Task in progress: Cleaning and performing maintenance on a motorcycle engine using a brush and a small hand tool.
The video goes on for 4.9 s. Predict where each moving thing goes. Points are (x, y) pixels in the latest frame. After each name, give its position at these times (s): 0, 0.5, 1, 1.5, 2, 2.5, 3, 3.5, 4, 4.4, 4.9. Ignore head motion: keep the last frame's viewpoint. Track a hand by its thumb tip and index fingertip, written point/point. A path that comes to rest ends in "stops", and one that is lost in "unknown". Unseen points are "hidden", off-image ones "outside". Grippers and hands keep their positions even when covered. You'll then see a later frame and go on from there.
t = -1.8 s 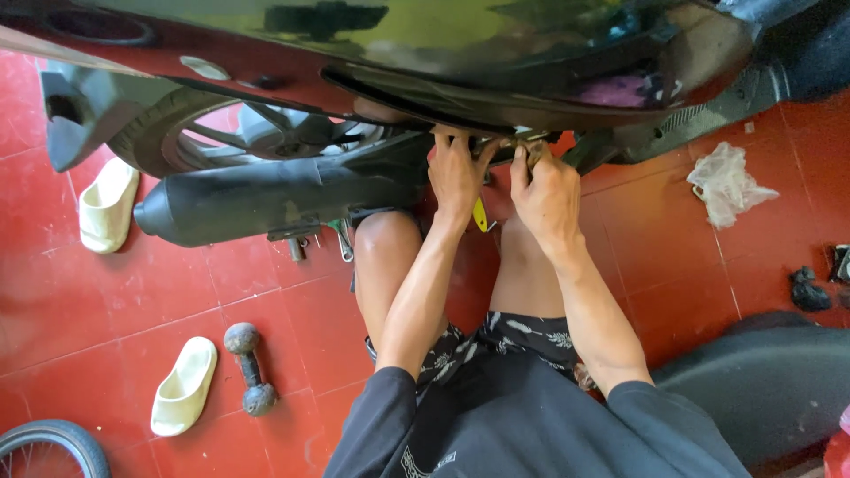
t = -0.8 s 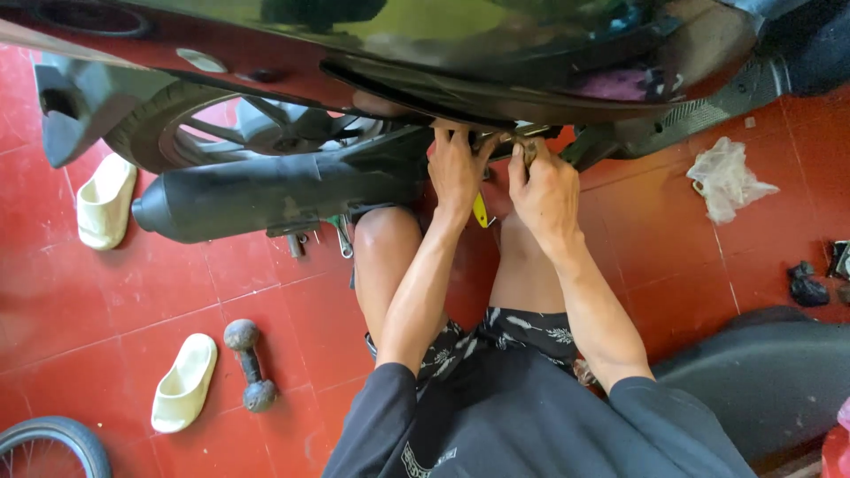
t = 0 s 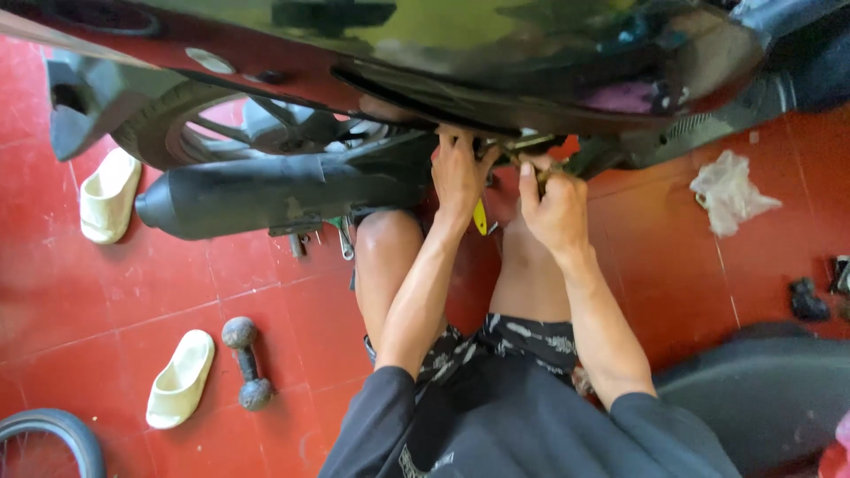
right hand: (521, 167)/(525, 178) (531, 150)/(527, 145) (534, 145)/(535, 148) (536, 150)/(531, 149) (532, 149)/(531, 146) (533, 149)/(534, 150) (526, 146)/(535, 158) (528, 145)/(541, 164) (526, 145)/(546, 172) (530, 143)/(543, 159) (538, 145)/(534, 148)

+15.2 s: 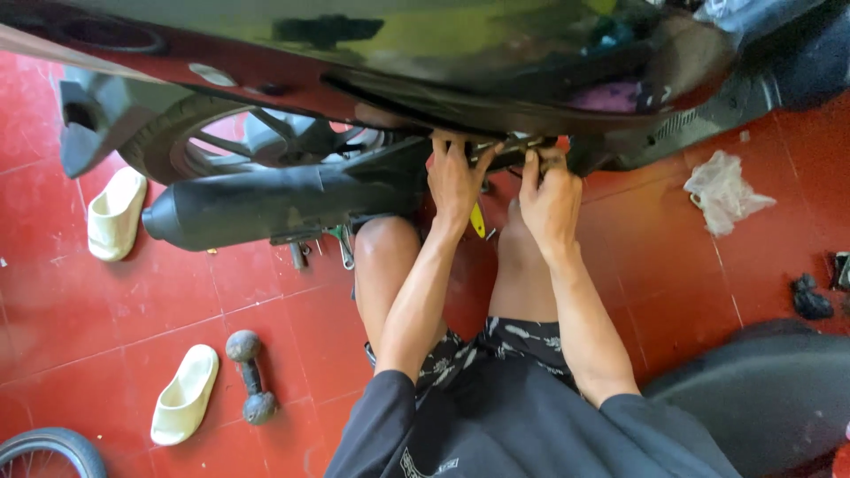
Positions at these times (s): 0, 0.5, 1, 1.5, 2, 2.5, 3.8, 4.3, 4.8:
right hand: (532, 155)/(534, 164) (529, 157)/(533, 162) (534, 153)/(534, 159) (534, 152)/(536, 158) (536, 155)/(539, 160) (540, 150)/(540, 161) (549, 146)/(548, 152) stops

